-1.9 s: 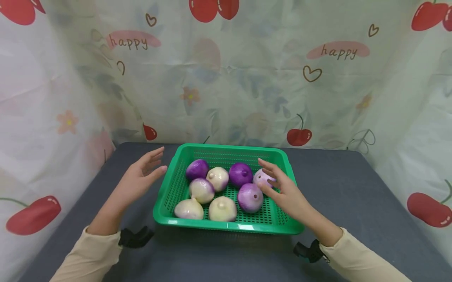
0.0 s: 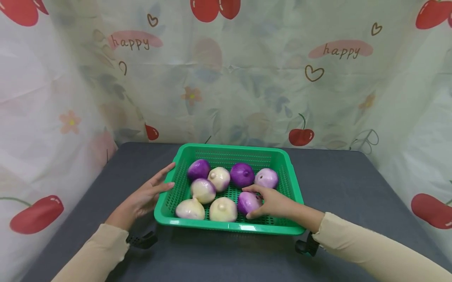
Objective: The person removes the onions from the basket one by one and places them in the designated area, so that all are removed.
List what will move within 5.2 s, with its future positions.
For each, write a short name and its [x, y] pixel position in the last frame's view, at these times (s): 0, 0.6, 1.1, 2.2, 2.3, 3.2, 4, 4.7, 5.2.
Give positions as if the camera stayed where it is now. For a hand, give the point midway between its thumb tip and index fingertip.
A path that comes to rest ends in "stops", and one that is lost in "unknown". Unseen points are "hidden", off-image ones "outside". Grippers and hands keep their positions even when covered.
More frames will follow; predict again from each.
purple onion with pale base: [249, 203] [268, 181] [306, 152] [310, 159] [308, 160] [306, 165] stops
right hand: [244, 200] [266, 177] [304, 148] [308, 156] [307, 157] [307, 164] stops

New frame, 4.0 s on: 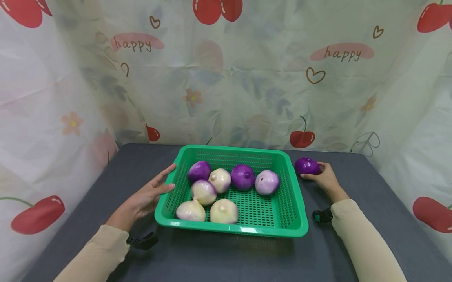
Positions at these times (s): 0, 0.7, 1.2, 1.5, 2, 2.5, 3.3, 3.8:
right hand: [308, 167] [307, 167] [306, 168] [306, 168] [307, 148] [266, 149] [227, 198] [226, 204]

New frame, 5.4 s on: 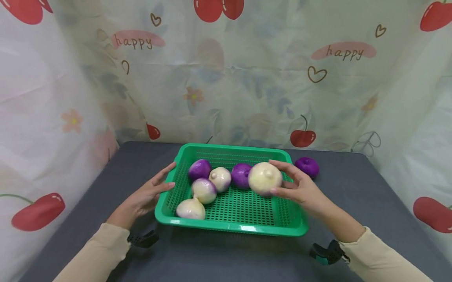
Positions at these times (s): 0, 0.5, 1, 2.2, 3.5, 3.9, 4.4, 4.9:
large white onion: [265, 179] [320, 154] [332, 153] [330, 168] stops
right hand: [269, 174] [324, 153] [334, 151] [332, 166] [336, 161] [330, 140] [295, 123] [253, 140]

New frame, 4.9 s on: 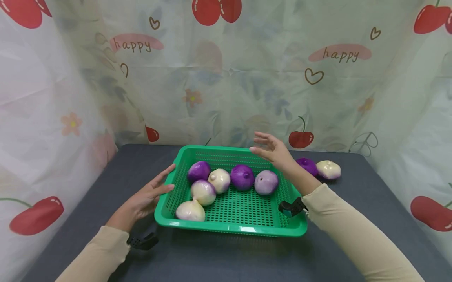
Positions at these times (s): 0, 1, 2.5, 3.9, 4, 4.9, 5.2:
deep purple onion: [242, 178] [240, 187] [256, 157] [355, 160] [359, 163] [357, 177] [354, 177]
right hand: [252, 141] [235, 180] [256, 151] [351, 153] [355, 155] [357, 173] [355, 172]

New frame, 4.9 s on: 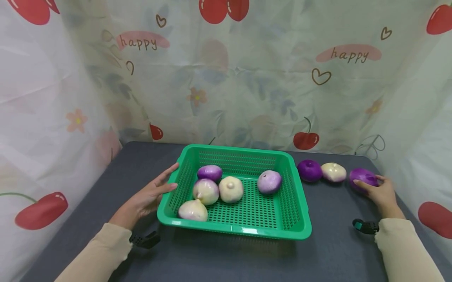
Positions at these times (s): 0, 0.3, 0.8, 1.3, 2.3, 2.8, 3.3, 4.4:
purple onion with lilac base: [270, 183] [270, 183] [270, 183] [270, 183] [270, 183] [270, 183] [270, 183] [258, 186]

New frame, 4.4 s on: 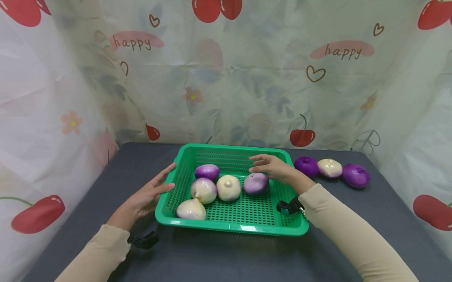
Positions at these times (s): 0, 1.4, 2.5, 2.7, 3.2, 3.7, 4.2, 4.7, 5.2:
purple onion with lilac base: [256, 184] [254, 177] [303, 148] [313, 153] [327, 171] [328, 183] [321, 183] [314, 185] [312, 185]
right hand: [249, 164] [248, 175] [300, 143] [310, 148] [324, 161] [325, 176] [315, 177] [307, 181] [306, 180]

